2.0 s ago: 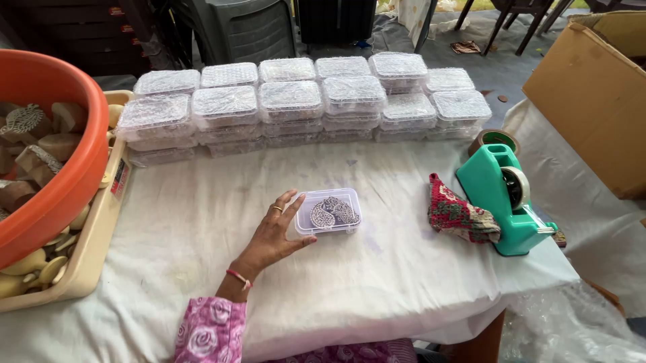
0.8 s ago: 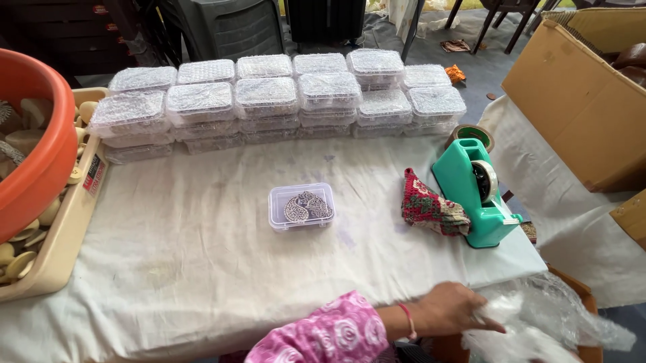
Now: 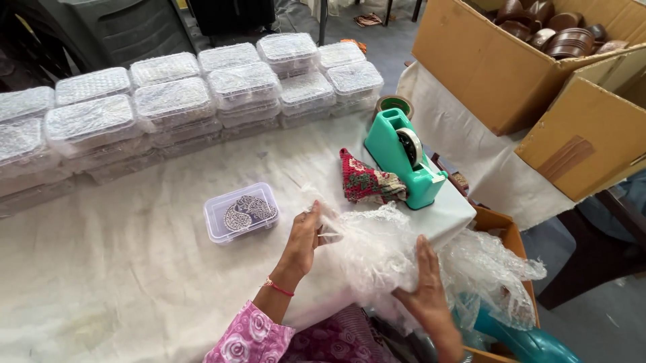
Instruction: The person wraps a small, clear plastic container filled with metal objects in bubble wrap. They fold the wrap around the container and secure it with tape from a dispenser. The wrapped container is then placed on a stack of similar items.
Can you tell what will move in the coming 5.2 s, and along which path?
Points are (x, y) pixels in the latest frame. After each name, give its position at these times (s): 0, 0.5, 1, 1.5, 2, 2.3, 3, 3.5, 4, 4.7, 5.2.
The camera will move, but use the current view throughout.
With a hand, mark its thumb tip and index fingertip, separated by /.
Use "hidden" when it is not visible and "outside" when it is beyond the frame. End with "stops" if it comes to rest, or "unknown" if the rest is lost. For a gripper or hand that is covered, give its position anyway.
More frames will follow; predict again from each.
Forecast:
bubble wrap sheet: (371, 257) (272, 253) (194, 284) (197, 258) (196, 261) (237, 225) (253, 216) (244, 214) (244, 219) (263, 214) (249, 213)
crumpled bunch of bubble wrap: (488, 274) (482, 281) (484, 265) hidden hidden hidden hidden hidden hidden hidden (459, 267)
left hand: (315, 201)/(330, 214) (186, 210)/(214, 203) (105, 233)/(131, 225) (111, 215)/(134, 202) (124, 218)/(138, 206) (141, 216)/(145, 211) (179, 215)/(171, 213) (172, 224)/(139, 200) (161, 222)/(163, 217) (176, 224)/(145, 201) (218, 201)/(197, 165)
right hand: (390, 287)/(418, 238) (516, 281)/(520, 269) (439, 280)/(450, 268) (471, 236)/(471, 223) (220, 263)/(214, 239) (280, 154)/(277, 161) (294, 155)/(292, 164) (291, 157)/(292, 164) (300, 152)/(296, 163) (298, 157)/(303, 154) (287, 162)/(297, 154)

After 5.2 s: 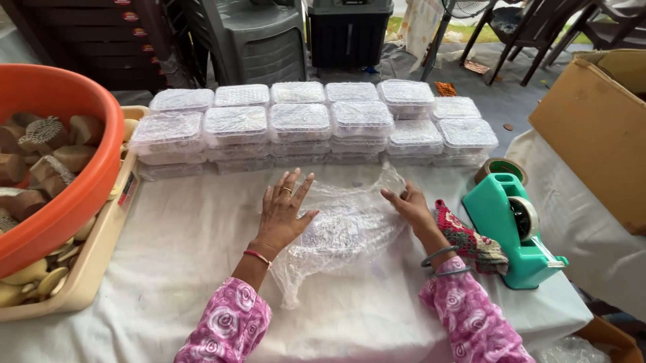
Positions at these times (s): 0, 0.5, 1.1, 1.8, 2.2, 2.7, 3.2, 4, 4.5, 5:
bubble wrap sheet: (338, 230) (323, 226) (330, 226) (340, 225) (343, 225) (339, 227) (350, 242) (352, 239) stops
left hand: (318, 211)/(311, 175) (325, 220)/(324, 202) (327, 223)/(326, 202) (327, 223)/(327, 204) (327, 223)/(328, 204) (327, 222)/(329, 203) (337, 232)/(335, 205) (295, 203)/(276, 191) (286, 197)/(289, 201) (309, 240)/(309, 236)
right hand: (384, 192)/(393, 186) (373, 214)/(382, 178) (397, 219)/(383, 175) (413, 237)/(418, 205) (369, 280)/(372, 260) (355, 271)/(376, 284) (423, 320)/(422, 319) (366, 214)/(370, 201) stops

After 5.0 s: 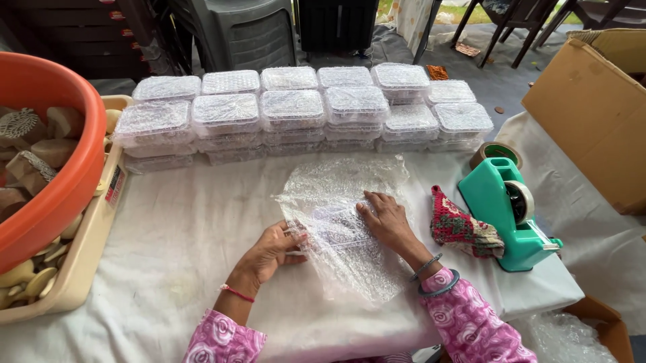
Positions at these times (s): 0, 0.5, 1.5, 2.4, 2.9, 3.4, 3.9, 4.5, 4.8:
left hand: (305, 233)/(305, 228) (297, 246)/(301, 247) (356, 258)/(337, 200) (355, 261)/(340, 198) (292, 237)/(268, 183) (344, 260)/(333, 200) (337, 255)/(323, 193) (323, 264)/(309, 200) (319, 227)/(305, 190)
right hand: (359, 207)/(366, 193) (359, 207)/(364, 197) (366, 266)/(357, 246) (361, 233)/(360, 201) (352, 256)/(360, 193) (350, 256)/(362, 191) (358, 241)/(364, 193) (363, 259)/(366, 196) (373, 229)/(376, 192)

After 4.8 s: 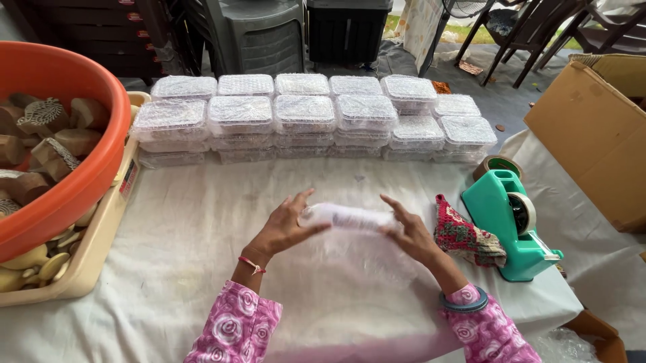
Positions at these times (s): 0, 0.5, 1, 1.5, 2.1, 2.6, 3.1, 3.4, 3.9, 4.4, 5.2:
small clear plastic container with patterned pieces: (348, 218) (347, 209) (345, 205) (340, 219) stops
bubble wrap sheet: (348, 232) (350, 209) (347, 211) (344, 231) (342, 219) (346, 240) (348, 241) (351, 246) stops
left hand: (329, 228)/(315, 191) (293, 190)/(293, 187) (292, 198)/(283, 176) (309, 196)/(295, 178) (340, 247)/(334, 203) (336, 233)/(325, 221) (316, 216)/(330, 203) (311, 224)/(318, 229) (296, 239)/(298, 234) (339, 241)/(345, 213) (331, 244)/(322, 243)
right hand: (380, 234)/(384, 198) (406, 198)/(395, 196) (410, 219)/(406, 186) (415, 192)/(422, 169) (347, 175)/(350, 164) (363, 212)/(356, 199) (367, 215)/(363, 210) (383, 217)/(381, 212) (394, 221)/(394, 217) (405, 226)/(400, 220) (352, 240)/(356, 198)

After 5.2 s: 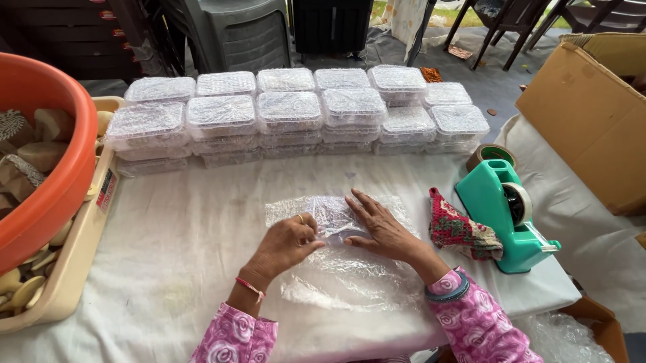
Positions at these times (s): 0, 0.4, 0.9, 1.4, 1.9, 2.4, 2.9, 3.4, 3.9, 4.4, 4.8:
bubble wrap sheet: (345, 250) (345, 251) (342, 251) (337, 230) (331, 227) (340, 240) (331, 226) (337, 221) stops
left hand: (324, 248)/(315, 247) (328, 228)/(331, 210) (330, 234)/(336, 216) (331, 233)/(337, 224) (318, 212)/(333, 222) (339, 233)/(339, 227) (330, 237)/(338, 226) (339, 253)/(334, 207) (305, 204)/(316, 214) (301, 202)/(315, 210) (286, 193)/(292, 204)
right hand: (345, 242)/(348, 198) (347, 251)/(342, 203) (367, 323)/(350, 276) (357, 245)/(358, 241) (355, 213)/(359, 211) (370, 260)/(367, 253) (356, 208)/(353, 209) (357, 192)/(356, 202) (390, 244)/(395, 231) (344, 229)/(347, 203) (346, 227)/(348, 211)

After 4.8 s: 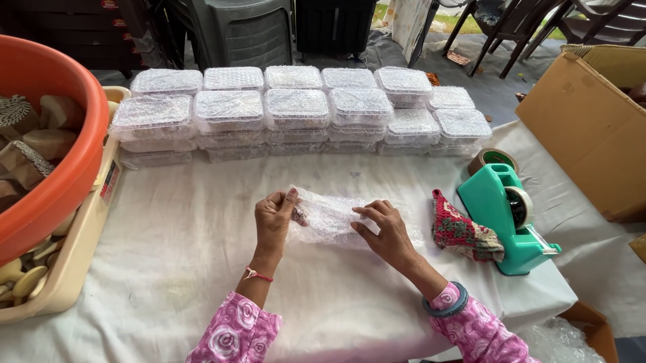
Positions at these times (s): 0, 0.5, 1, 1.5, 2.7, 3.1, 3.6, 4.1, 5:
bubble wrap sheet: (345, 220) (348, 219) (350, 220) (349, 220) (340, 221) (339, 215) (342, 215) (342, 218) (332, 217)
left hand: (294, 190)/(300, 201) (351, 238)/(350, 210) (331, 224)/(326, 215) (325, 206)/(315, 207) (321, 198)/(316, 203) (288, 187)/(287, 190) (291, 221)/(284, 230) (344, 218)/(338, 192) (293, 206)/(288, 206)
right hand: (353, 225)/(354, 210) (363, 220)/(365, 214) (367, 228)/(376, 218) (382, 214)/(383, 220) (339, 202)/(339, 179) (341, 200)/(340, 187) (341, 199)/(340, 187) (340, 199)/(338, 187) (352, 185)/(362, 199)

